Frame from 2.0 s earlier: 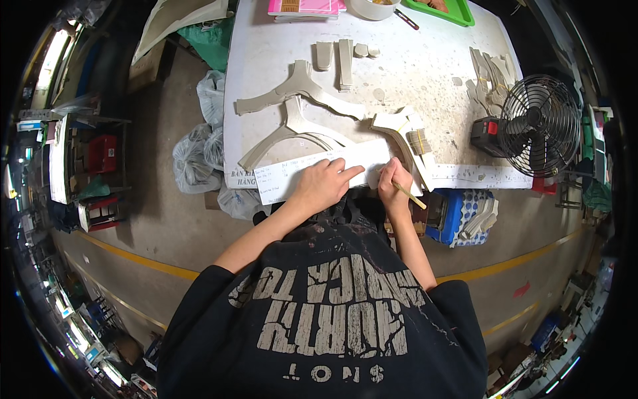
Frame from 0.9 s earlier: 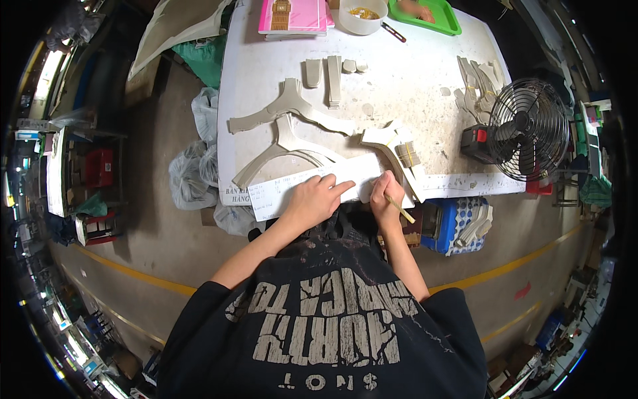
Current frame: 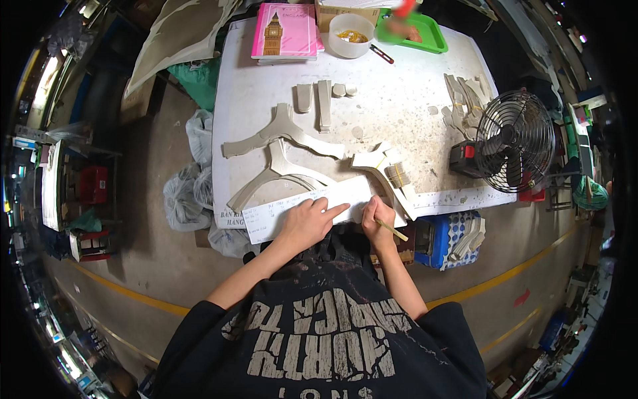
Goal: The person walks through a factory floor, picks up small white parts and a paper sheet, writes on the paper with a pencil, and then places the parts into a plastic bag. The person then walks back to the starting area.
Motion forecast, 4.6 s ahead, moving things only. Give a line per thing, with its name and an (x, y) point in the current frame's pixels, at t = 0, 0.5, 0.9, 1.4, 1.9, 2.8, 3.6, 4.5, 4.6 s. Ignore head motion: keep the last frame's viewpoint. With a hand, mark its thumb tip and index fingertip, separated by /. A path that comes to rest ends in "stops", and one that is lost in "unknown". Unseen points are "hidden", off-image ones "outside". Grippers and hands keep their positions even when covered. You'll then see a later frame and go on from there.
yellowish pencil: (389, 227) (388, 228) (388, 227) (366, 238) (402, 237) (392, 234) (386, 226) (387, 236) (387, 237)
small white handwritten card: (357, 210) (357, 210) (357, 210) (357, 197) (357, 198) (355, 189) stops
right hand: (372, 198)/(367, 211) (374, 197)/(369, 211) (374, 198)/(370, 211) (358, 224)/(361, 215) (392, 214)/(398, 210) (373, 196)/(367, 207) (370, 194)/(364, 207) (364, 205)/(360, 218) (364, 204)/(360, 218)

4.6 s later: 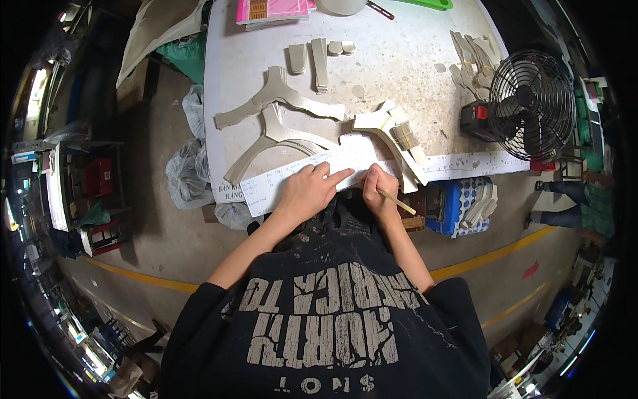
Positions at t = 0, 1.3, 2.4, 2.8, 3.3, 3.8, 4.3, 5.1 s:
long white paper sheet: (301, 171) (302, 167) (302, 167) (301, 168) (304, 170) (302, 185) (294, 225) (347, 382)
yellowish pencil: (395, 200) (405, 195) (400, 196) (399, 197) (407, 203) (388, 159) (382, 250) outside
rubber-banded bundle of white parts: (393, 131) (393, 131) (393, 131) (393, 131) (393, 131) (394, 127) (390, 222) outside
small white handwritten card: (357, 151) (357, 148) (356, 148) (356, 148) (356, 150) (352, 167) (314, 210) hidden
left hand: (332, 188)/(349, 172) (332, 184)/(350, 168) (331, 185)/(350, 168) (331, 184)/(349, 168) (335, 193)/(350, 172) (328, 200)/(348, 186) (255, 244)/(271, 235) (340, 376)/(345, 380)
right hand: (370, 166)/(366, 180) (381, 160)/(374, 174) (379, 162)/(375, 176) (383, 161)/(376, 174) (388, 163)/(379, 174) (392, 145)/(415, 134) (387, 227)/(414, 244) outside

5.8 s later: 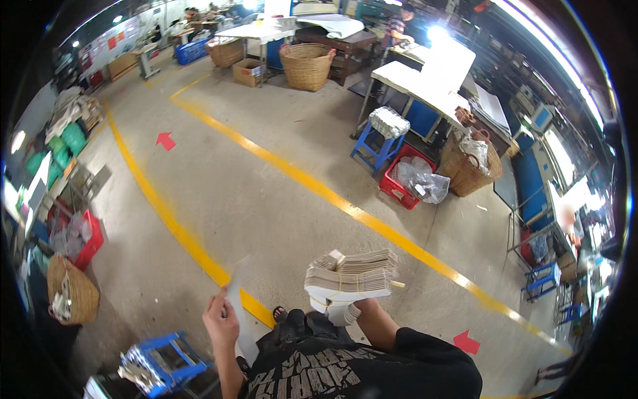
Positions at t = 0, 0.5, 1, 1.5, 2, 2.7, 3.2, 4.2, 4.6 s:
long white paper sheet: (238, 311) (191, 222) (115, 234) (69, 269) (57, 314) hidden hidden hidden hidden
yellowish pencil: (397, 284) (293, 179) (153, 145) (80, 194) hidden hidden hidden hidden hidden
rubber-banded bundle of white parts: (350, 279) (254, 180) (147, 161) (77, 209) (43, 257) hidden hidden hidden hidden
left hand: (227, 303)/(228, 287) (184, 213)/(187, 199) (117, 240)/(111, 228) (75, 274)/(67, 268) (61, 296)/(56, 298) unknown
right hand: (349, 277)/(328, 261) (258, 174)/(242, 177) (146, 156)/(137, 169) (77, 205)/(74, 216) (44, 251)/(45, 262) unknown

